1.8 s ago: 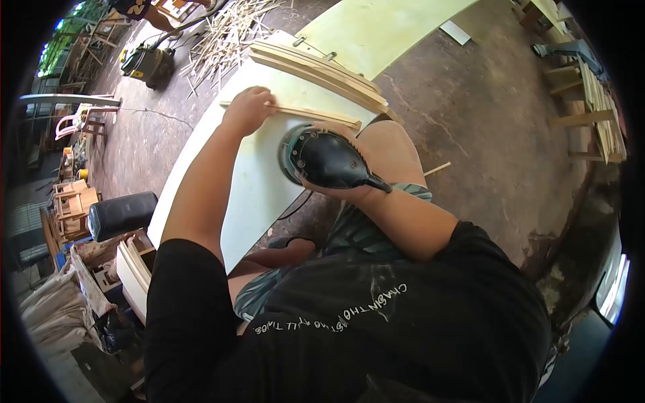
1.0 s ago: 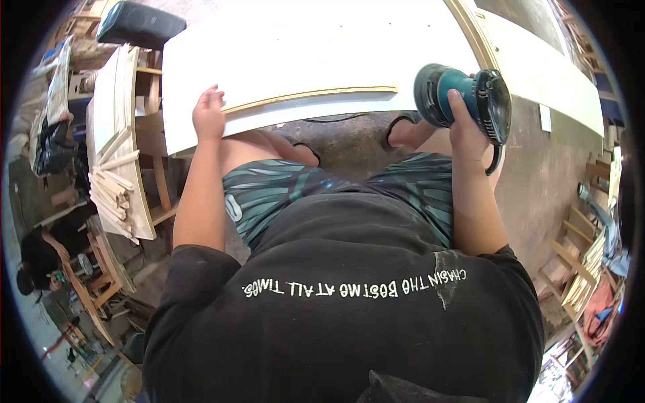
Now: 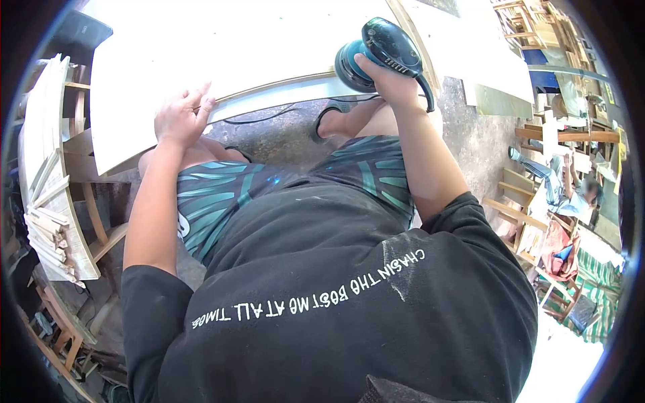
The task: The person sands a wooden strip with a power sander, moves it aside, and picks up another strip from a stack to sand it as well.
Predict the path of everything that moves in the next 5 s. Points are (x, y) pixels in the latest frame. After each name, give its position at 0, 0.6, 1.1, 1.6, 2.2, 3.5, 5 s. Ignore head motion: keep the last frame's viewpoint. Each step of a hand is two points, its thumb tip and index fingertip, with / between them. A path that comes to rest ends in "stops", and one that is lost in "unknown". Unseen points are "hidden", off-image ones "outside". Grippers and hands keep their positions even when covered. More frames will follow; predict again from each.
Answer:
teal and black power sander: (378, 55) (377, 53) (362, 52) (311, 51) (332, 51) (348, 39) (287, 49)
thin wooden strip: (270, 85) (271, 85) (268, 82) (265, 82) (267, 81) (268, 77) (245, 82)
right hand: (353, 58)/(368, 46) (356, 58)/(369, 45) (338, 62)/(349, 45) (288, 69)/(302, 51) (307, 67)/(318, 45) (324, 44)/(336, 33) (273, 59)/(280, 38)

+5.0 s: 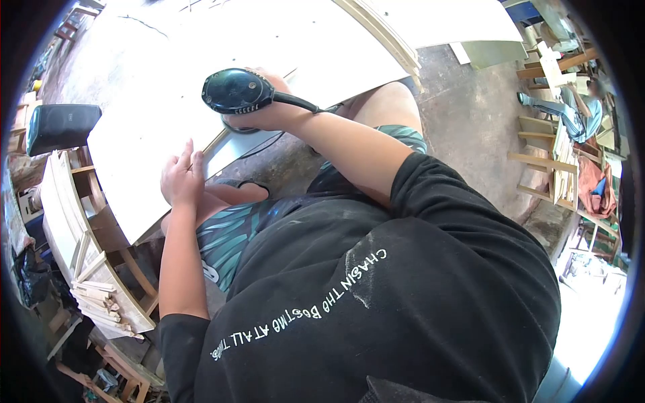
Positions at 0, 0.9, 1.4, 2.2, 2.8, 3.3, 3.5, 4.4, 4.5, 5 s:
teal and black power sander: (239, 98) (234, 90) (290, 57) (267, 74) (260, 74) (266, 68) (253, 84) (232, 97) (244, 83) (224, 99)
thin wooden strip: (225, 132) (227, 131) (240, 122) (236, 121) (233, 125) (239, 124) (235, 126) (228, 132) stops
right hand: (230, 113)/(229, 90) (226, 107)/(225, 83) (272, 77)/(284, 62) (252, 96)/(258, 70) (245, 97)/(251, 75) (250, 91)/(255, 71) (238, 107)/(242, 82) (219, 117)/(224, 98) (228, 107)/(234, 86) (218, 119)/(219, 104)

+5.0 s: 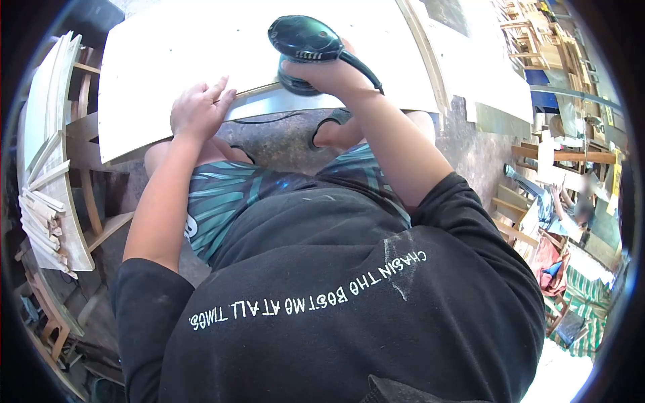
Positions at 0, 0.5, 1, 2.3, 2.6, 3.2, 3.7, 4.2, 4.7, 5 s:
teal and black power sander: (304, 50) (292, 55) (368, 51) (284, 60) (297, 51) (269, 66) (255, 66) (258, 68) (400, 60) (389, 60)
thin wooden strip: (274, 86) (264, 89) (286, 88) (250, 96) (267, 91) (248, 96) (235, 100) (233, 99) (284, 79) (275, 76)
left hand: (232, 93)/(225, 81) (233, 93)/(223, 81) (234, 95)/(224, 83) (219, 90)/(218, 81) (218, 92)/(219, 83) (219, 91)/(218, 81) (218, 90)/(219, 82) (216, 91)/(217, 81) (224, 89)/(222, 72) (237, 108)/(220, 69)
right hand: (291, 65)/(293, 52) (279, 67)/(283, 54) (344, 55)/(357, 51) (266, 73)/(271, 56) (278, 67)/(283, 54) (253, 83)/(258, 65) (242, 82)/(245, 66) (244, 85)/(250, 68) (377, 55)/(389, 51) (368, 55)/(381, 50)

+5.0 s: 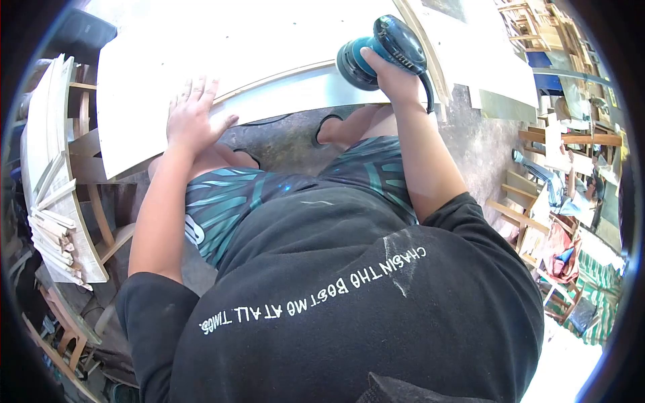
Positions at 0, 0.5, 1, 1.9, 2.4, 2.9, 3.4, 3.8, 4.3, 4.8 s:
teal and black power sander: (382, 53) (305, 61) (314, 55) (278, 64) (350, 62) (291, 68) (286, 68) (264, 72) (347, 55) (282, 75)
thin wooden strip: (268, 80) (258, 84) (264, 84) (238, 96) (264, 89) (253, 91) (251, 91) (227, 101) (265, 90) (238, 98)
right hand: (360, 51)/(374, 43) (278, 79)/(291, 54) (286, 69)/(298, 46) (262, 84)/(265, 71) (325, 70)/(339, 55) (266, 86)/(273, 70) (264, 87)/(268, 70) (259, 87)/(259, 69) (325, 67)/(333, 47) (275, 95)/(277, 69)

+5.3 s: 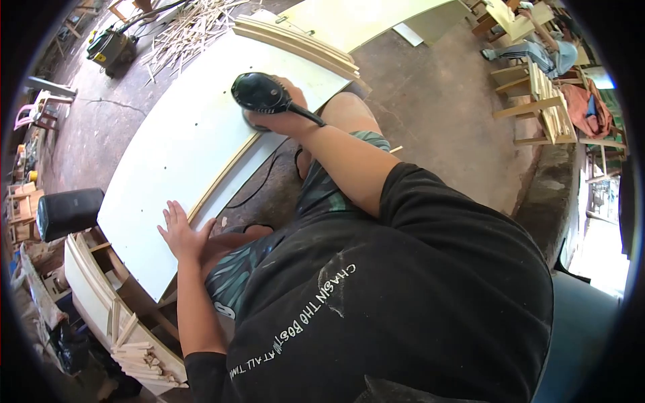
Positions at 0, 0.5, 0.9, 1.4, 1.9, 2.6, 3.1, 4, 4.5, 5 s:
teal and black power sander: (261, 100) (268, 85) (271, 78) (265, 90) (242, 105) (226, 122) (218, 131) (219, 145) (190, 187) (214, 155)
thin wooden strip: (222, 175) (204, 178) (204, 148) (203, 184) (201, 192) (198, 197) (198, 199) (203, 194) (192, 208) (199, 197)
left hand: (210, 221)/(174, 203) (204, 160)/(183, 152) (181, 167)/(168, 157) (188, 220)/(182, 208) (191, 219)/(179, 208) stops
right hand: (251, 113)/(256, 89) (250, 100)/(256, 79) (251, 90)/(258, 74) (246, 105)/(251, 88) (228, 128)/(233, 107) (215, 149)/(223, 125) (211, 159)/(215, 134) (209, 169)/(210, 145) (191, 206)/(181, 181) (204, 179)/(205, 153)

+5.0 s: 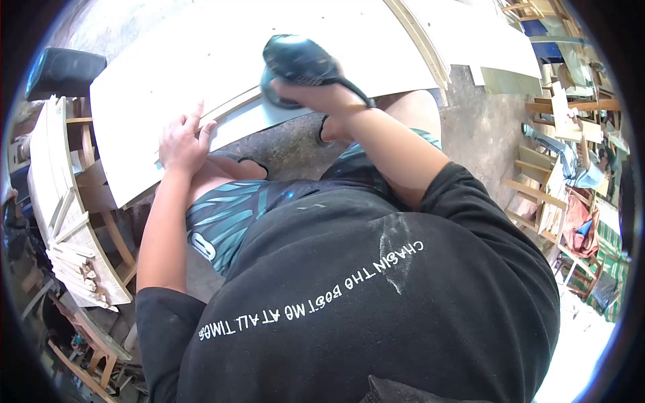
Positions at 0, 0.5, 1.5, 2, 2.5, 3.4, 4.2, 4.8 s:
teal and black power sander: (297, 69) (298, 59) (322, 51) (343, 45) (239, 75) (244, 85) (263, 70) (345, 44)
thin wooden strip: (233, 105) (234, 105) (235, 99) (236, 107) (219, 117) (217, 116) (230, 106) (244, 102)
left hand: (212, 124)/(201, 103) (213, 124)/(201, 103) (211, 123)/(197, 104) (176, 116)/(161, 101) (180, 121)/(171, 105) (181, 114)/(171, 100) stops
right hand: (273, 88)/(284, 61) (274, 78)/(283, 57) (296, 67)/(308, 49) (317, 54)/(330, 46) (230, 97)/(230, 76) (235, 103)/(234, 79) (249, 87)/(254, 73) (320, 55)/(330, 40)

